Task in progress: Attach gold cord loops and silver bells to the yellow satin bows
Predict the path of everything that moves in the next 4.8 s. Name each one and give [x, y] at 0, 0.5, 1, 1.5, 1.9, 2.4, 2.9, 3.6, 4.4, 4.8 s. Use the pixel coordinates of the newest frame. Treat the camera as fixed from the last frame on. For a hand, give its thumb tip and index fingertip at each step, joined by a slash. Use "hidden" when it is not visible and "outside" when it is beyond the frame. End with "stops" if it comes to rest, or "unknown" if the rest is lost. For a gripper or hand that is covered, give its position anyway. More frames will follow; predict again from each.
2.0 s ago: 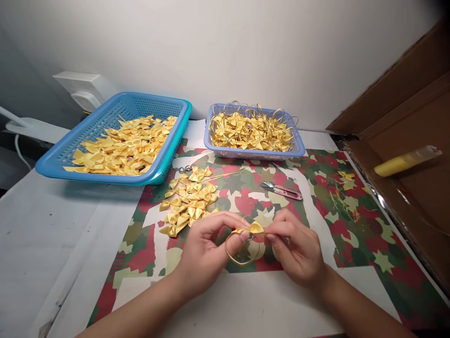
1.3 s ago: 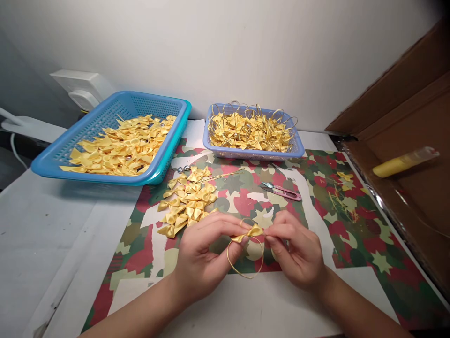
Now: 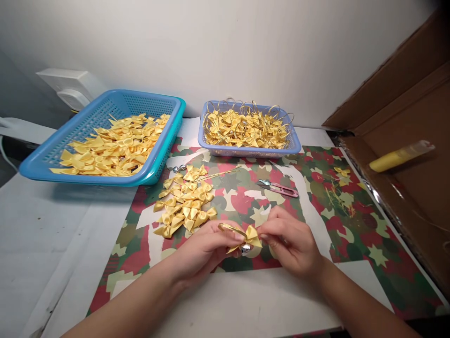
left hand: [250, 240]/[246, 246] [249, 237]/[241, 242] [248, 240]/[242, 240] [250, 234]/[240, 239] [249, 232]/[240, 239] [246, 231]/[235, 239] [245, 228]/[229, 240] [246, 230]/[232, 241] [247, 234]/[238, 244] [248, 236]/[243, 243]
right hand: [267, 232]/[258, 242] [271, 230]/[258, 238] [270, 232]/[255, 239] [265, 230]/[253, 239] [268, 227]/[257, 237] [268, 226]/[258, 236] [268, 224]/[259, 236] [264, 226]/[258, 236] [259, 228]/[257, 238] [256, 230]/[254, 241]

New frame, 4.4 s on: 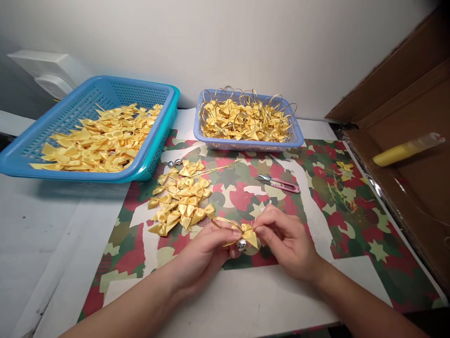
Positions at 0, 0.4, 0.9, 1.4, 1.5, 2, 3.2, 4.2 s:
yellow satin bow with gold loop and silver bell: [245, 235] [246, 235] [247, 242] [250, 250] [251, 250] [251, 245] [249, 235] [248, 235]
sewing needle with yellow thread: [254, 229] [254, 230] [255, 235] [256, 239] [257, 238] [259, 234] [257, 228] [256, 228]
left hand: [246, 234]/[237, 243] [247, 235]/[242, 243] [248, 241]/[242, 250] [252, 253]/[248, 260] [253, 252]/[247, 259] [252, 245]/[246, 251] [248, 234]/[241, 243] [247, 233]/[242, 243]
right hand: [259, 226]/[257, 237] [256, 229]/[254, 240] [259, 231]/[256, 243] [266, 232]/[257, 249] [269, 233]/[257, 248] [273, 232]/[261, 241] [270, 225]/[259, 238] [268, 225]/[255, 237]

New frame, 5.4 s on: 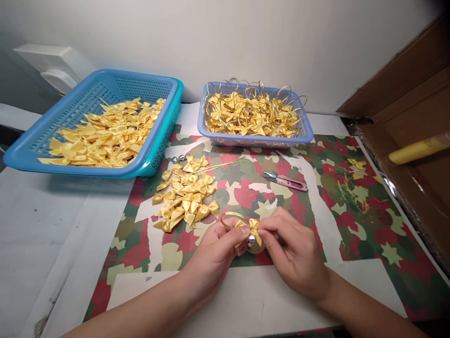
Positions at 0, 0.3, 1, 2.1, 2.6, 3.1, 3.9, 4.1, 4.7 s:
yellow satin bow with gold loop and silver bell: [252, 231] [250, 227] [249, 227] [246, 220] [245, 213] [245, 215] [245, 217] [246, 217] [249, 221]
sewing needle with yellow thread: [258, 228] [259, 228] [257, 223] [254, 230] [279, 220] [321, 226] [269, 235] [257, 223] [256, 224]
left hand: [253, 227]/[241, 242] [250, 224]/[241, 238] [242, 229]/[251, 233] [245, 221]/[246, 228] [249, 213]/[242, 222] [250, 214]/[240, 223] [248, 214]/[238, 213] [251, 219]/[243, 219] [247, 221]/[243, 224]
right hand: [266, 228]/[259, 239] [263, 228]/[258, 242] [260, 226]/[253, 228] [275, 238]/[265, 252] [320, 216]/[317, 219] [396, 215]/[404, 222] [284, 236]/[270, 242] [274, 226]/[257, 229] [268, 227]/[255, 233]

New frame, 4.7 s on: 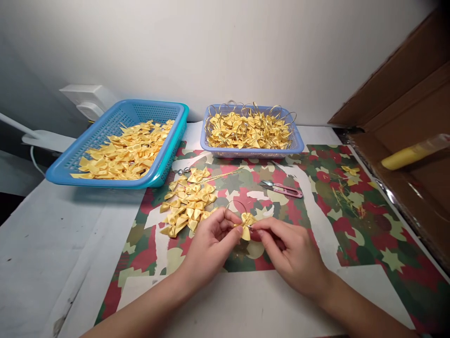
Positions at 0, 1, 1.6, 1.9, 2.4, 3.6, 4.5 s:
left hand: [244, 225]/[241, 228] [245, 228]/[238, 237] [245, 228]/[239, 238] [242, 224]/[237, 233] [239, 224]/[235, 225] [247, 232]/[240, 232] [242, 227]/[243, 237]

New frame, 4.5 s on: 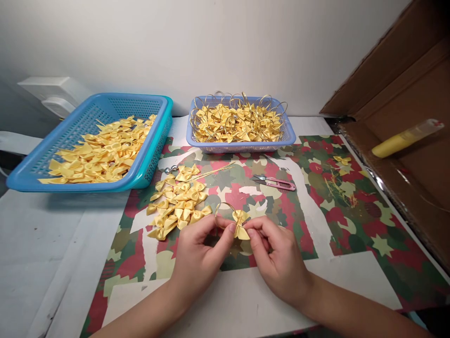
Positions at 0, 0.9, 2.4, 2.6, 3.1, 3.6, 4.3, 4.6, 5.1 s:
yellow satin bow with gold loop and silver bell: [240, 224] [243, 225] [241, 224] [240, 227] [239, 230] [240, 224] [237, 223] [227, 232] [227, 232]
sewing needle with yellow thread: [245, 227] [246, 231] [243, 231] [244, 233] [239, 226] [267, 226] [278, 208] [245, 205] [227, 204]
left hand: [233, 225]/[235, 236] [237, 232]/[238, 243] [236, 225]/[237, 235] [233, 228]/[233, 236] [234, 230]/[239, 234] [230, 226]/[232, 235] [219, 217]/[235, 214] [236, 228]/[246, 238] [234, 213]/[241, 218]
right hand: [252, 232]/[245, 236] [251, 236]/[247, 237] [252, 230]/[248, 241] [253, 231]/[248, 237] [248, 230]/[240, 230] [305, 216]/[304, 220] [308, 218]/[305, 224] [258, 202]/[256, 209] [228, 203]/[227, 210]

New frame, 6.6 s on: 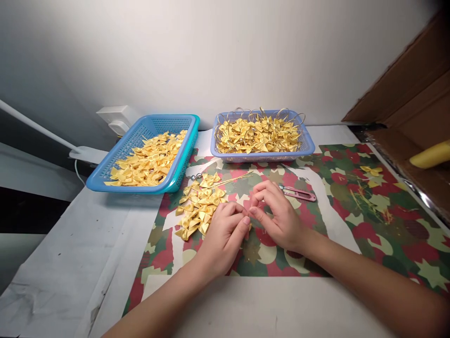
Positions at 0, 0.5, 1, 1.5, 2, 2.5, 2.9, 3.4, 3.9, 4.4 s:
yellow satin bow with gold loop and silver bell: [246, 236] [246, 236] [246, 236] [253, 223] [252, 219] [254, 223] [256, 228] stops
sewing needle with yellow thread: [247, 213] [247, 214] [247, 210] [260, 196] [266, 186] [264, 188] [267, 193] [264, 196] [267, 209] [266, 205]
left hand: [248, 217]/[247, 240] [248, 219]/[246, 239] [249, 217]/[248, 238] [247, 221]/[257, 222] [250, 226]/[257, 218] [255, 221]/[254, 224] [259, 223]/[255, 230] [268, 200]/[268, 209] [273, 204]/[270, 206] [267, 194]/[268, 199]
right hand: [252, 206]/[254, 211] [250, 209]/[253, 214] [248, 213]/[247, 213] [260, 194]/[261, 199] [270, 178]/[271, 185] [267, 183]/[267, 188] [269, 186]/[271, 193] [265, 189]/[266, 194] [263, 220]/[269, 218] [262, 218]/[263, 223]

